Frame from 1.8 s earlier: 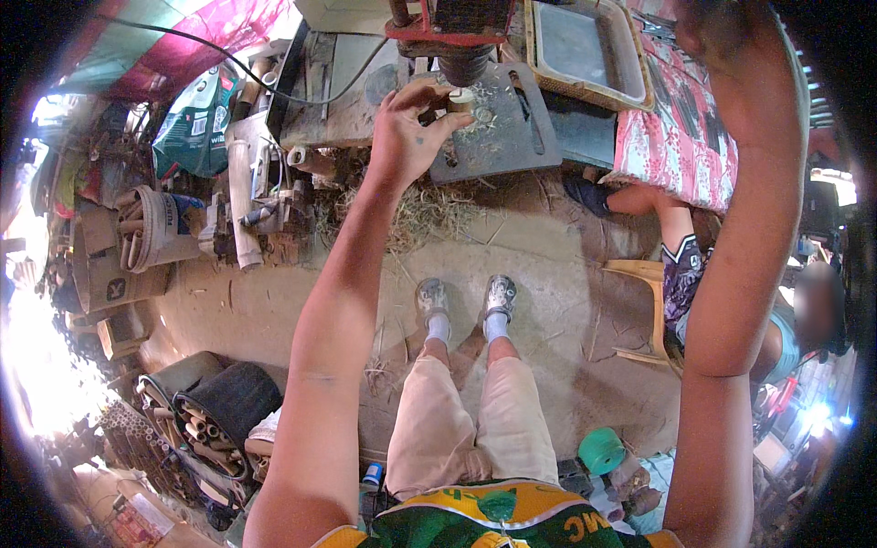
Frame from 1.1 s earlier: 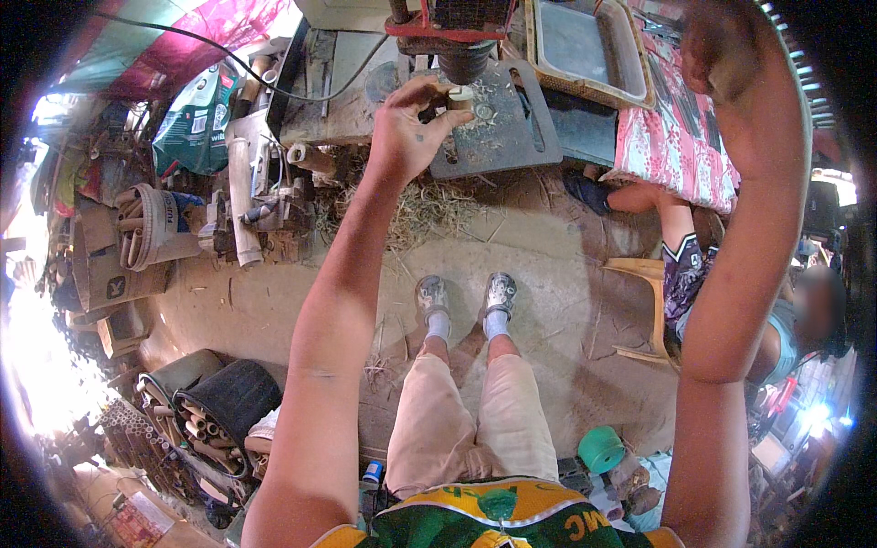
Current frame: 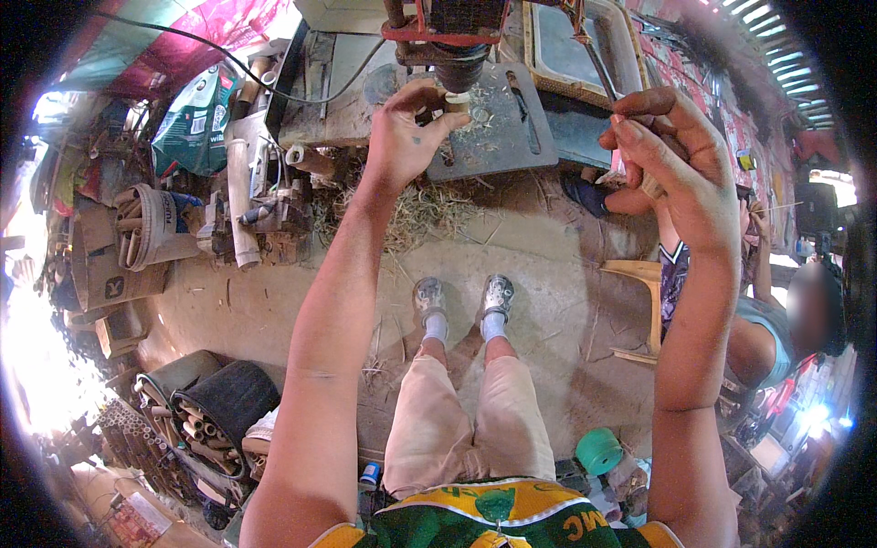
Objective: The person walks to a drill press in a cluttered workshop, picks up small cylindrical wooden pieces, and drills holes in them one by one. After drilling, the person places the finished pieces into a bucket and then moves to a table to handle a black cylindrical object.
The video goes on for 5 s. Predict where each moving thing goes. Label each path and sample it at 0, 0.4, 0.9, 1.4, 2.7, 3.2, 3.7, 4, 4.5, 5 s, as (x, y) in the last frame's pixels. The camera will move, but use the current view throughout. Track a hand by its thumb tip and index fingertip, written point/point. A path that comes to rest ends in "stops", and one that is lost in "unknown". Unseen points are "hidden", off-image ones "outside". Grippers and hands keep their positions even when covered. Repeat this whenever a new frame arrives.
drill press feed lever: (603, 75) (612, 58) (591, 72) (572, 68) (554, 28) (587, 66) (586, 61) hidden hidden hidden
short wooden cylinder: (456, 103) (455, 103) (457, 105) (455, 104) (454, 104) (456, 104) (457, 104) (416, 89) (406, 135) (456, 285)
handful of wooden cylinders: (689, 157) (675, 168) (654, 142) (615, 135) hidden (648, 127) (641, 123) (591, 181) (536, 241) (496, 274)
left hand: (462, 122)/(449, 101) (461, 121)/(449, 100) (465, 119)/(454, 99) (462, 119)/(452, 101) (451, 116)/(447, 98) (463, 119)/(449, 102) (464, 119)/(447, 101) (422, 108)/(416, 93) (418, 156)/(406, 130) (472, 281)/(457, 257)
right hand: (628, 122)/(614, 106) (643, 108)/(635, 93) (600, 133)/(599, 118) (576, 127)/(578, 110) (552, 60)/(551, 48) (601, 145)/(597, 129) (600, 135)/(590, 130) unknown

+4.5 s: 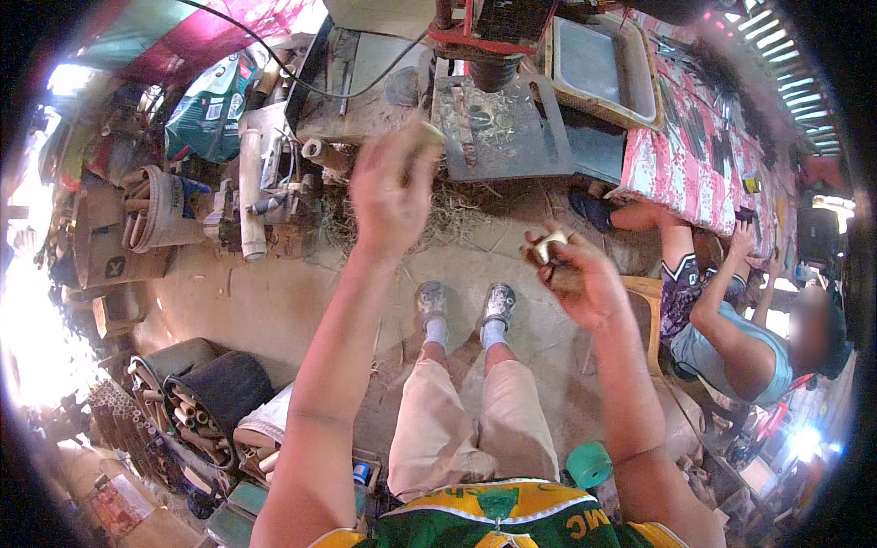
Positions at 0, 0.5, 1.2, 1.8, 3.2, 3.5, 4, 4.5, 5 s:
drill press feed lever: hidden hidden hidden hidden (634, 89) (628, 92) (609, 91) (596, 87) (594, 87)
short wooden cylinder: (430, 136) (468, 285) hidden hidden hidden hidden hidden hidden hidden
short wooden cylinder: hidden (487, 271) (453, 137) (478, 108) stops
handful of wooden cylinders: (547, 248) (506, 277) (596, 247) (717, 113) (690, 186) (677, 166) (655, 136) (641, 130) (636, 131)
left hand: (440, 157)/(431, 131) (484, 282)/(471, 258) (463, 156)/(446, 127) (481, 127)/(468, 104) (484, 125)/(469, 110) (483, 122)/(468, 110) (484, 122)/(468, 110) (483, 126)/(467, 105) (480, 128)/(467, 106)
right hand: (560, 239)/(547, 225) (530, 235)/(491, 249) (587, 201)/(571, 212) unknown

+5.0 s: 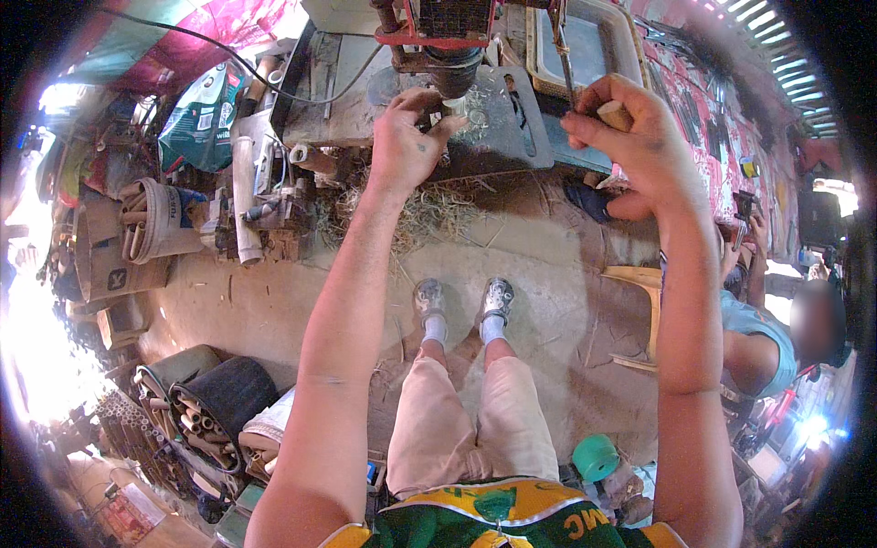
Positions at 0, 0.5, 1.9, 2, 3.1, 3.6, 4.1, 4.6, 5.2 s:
drill press feed lever: (567, 74) (557, 56) (583, 67) (633, 15) hidden hidden hidden hidden hidden
short wooden cylinder: (454, 105) (453, 105) (452, 106) (451, 103) (413, 118) (439, 94) (445, 101) (453, 100) (454, 100)
handful of wooden cylinders: (615, 116) (589, 90) (641, 116) hidden hidden hidden hidden hidden (720, 101)
left hand: (458, 124)/(444, 103) (451, 120)/(445, 99) (457, 125)/(446, 107) (459, 124)/(447, 106) (404, 135)/(408, 106) (442, 108)/(429, 93) (450, 121)/(435, 100) (458, 122)/(443, 103) (458, 119)/(442, 101)
right hand: (571, 119)/(579, 114) (552, 90)/(566, 85) (606, 101)/(595, 91) (694, 49)/(648, 39) unknown

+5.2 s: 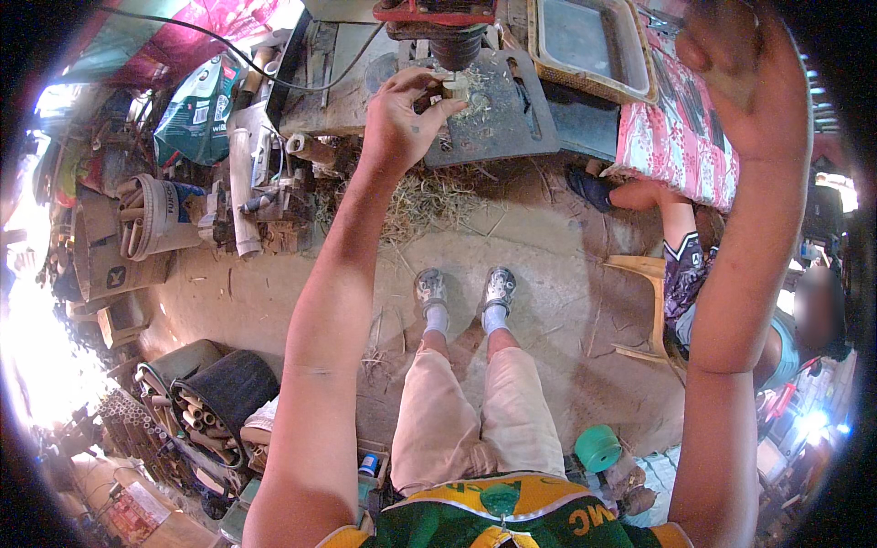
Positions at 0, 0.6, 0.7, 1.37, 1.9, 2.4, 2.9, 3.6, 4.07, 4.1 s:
drill press feed lever: hidden (647, 23) (631, 31) (582, 55) (632, 35) (562, 50) (591, 55) (586, 56) hidden hidden
short wooden cylinder: (455, 85) (454, 88) (454, 88) (454, 91) (452, 90) (452, 91) (452, 91) (457, 91) (408, 76) (397, 74)
handful of wooden cylinders: (733, 88) (723, 142) (711, 159) (641, 113) (705, 153) (601, 84) (655, 102) (640, 101) (715, 75) (713, 79)
left hand: (459, 105)/(443, 86) (459, 103)/(443, 88) (459, 102)/(443, 87) (460, 103)/(444, 85) (457, 107)/(442, 89) (455, 107)/(440, 89) (456, 109)/(443, 90) (456, 107)/(444, 89) (420, 95)/(406, 76) (411, 93)/(396, 72)

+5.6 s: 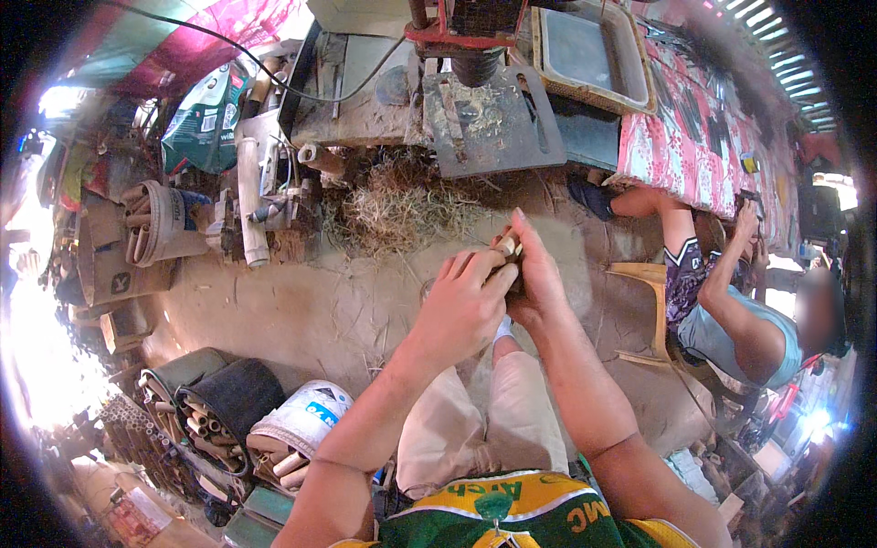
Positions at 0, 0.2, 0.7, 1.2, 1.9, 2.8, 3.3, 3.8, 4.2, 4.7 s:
drill press feed lever: hidden hidden hidden hidden hidden (592, 79) (580, 71) (573, 66) (568, 49) (566, 34)
short wooden cylinder: hidden (500, 266) (460, 98) (466, 100) stops
handful of wooden cylinders: (508, 248) (548, 240) (661, 172) (696, 66) (688, 87) (644, 140) (629, 130) (615, 119) (601, 99) (592, 75)
left hand: (500, 298)/(513, 270) (497, 280)/(496, 250) (473, 112)/(459, 95) (474, 116)/(464, 99) (476, 121)/(463, 104) (479, 116)/(465, 104) (477, 118)/(464, 102) (474, 120)/(465, 106) stops
right hand: (523, 213)/(507, 235) (564, 205)/(552, 219) (678, 114)/(660, 117) unknown

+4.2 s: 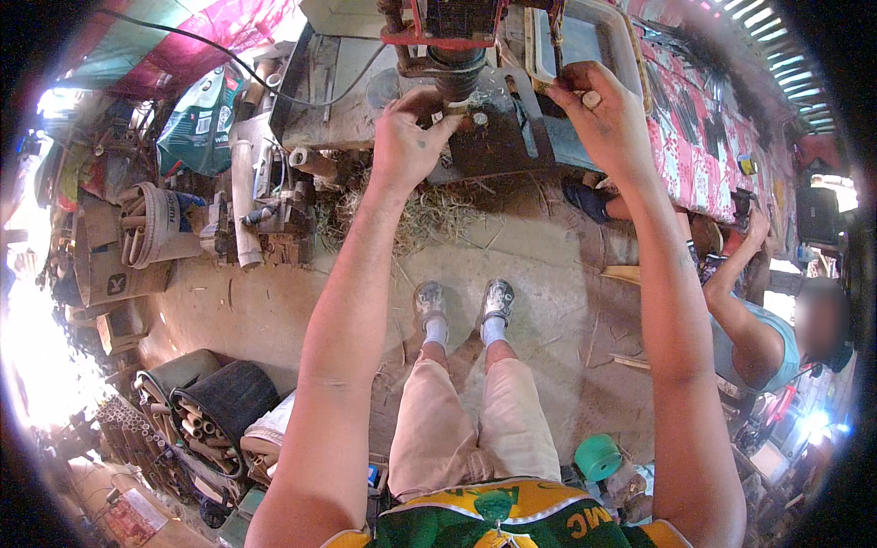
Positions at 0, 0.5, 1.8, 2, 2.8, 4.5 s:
drill press feed lever: (558, 49) (556, 34) (563, 68) (553, 30) hidden hidden
short wooden cylinder: (456, 107) (456, 108) (454, 109) (457, 107) (414, 98) (454, 107)
handful of wooden cylinders: (592, 100) (583, 76) (612, 109) (584, 60) hidden hidden
left hand: (457, 119)/(450, 103) (458, 119)/(451, 103) (461, 121)/(450, 104) (460, 122)/(450, 104) (422, 111)/(407, 101) (459, 125)/(449, 106)
right hand: (554, 88)/(563, 76) (551, 66)/(561, 53) (564, 110)/(575, 111) (551, 58)/(559, 49) unknown

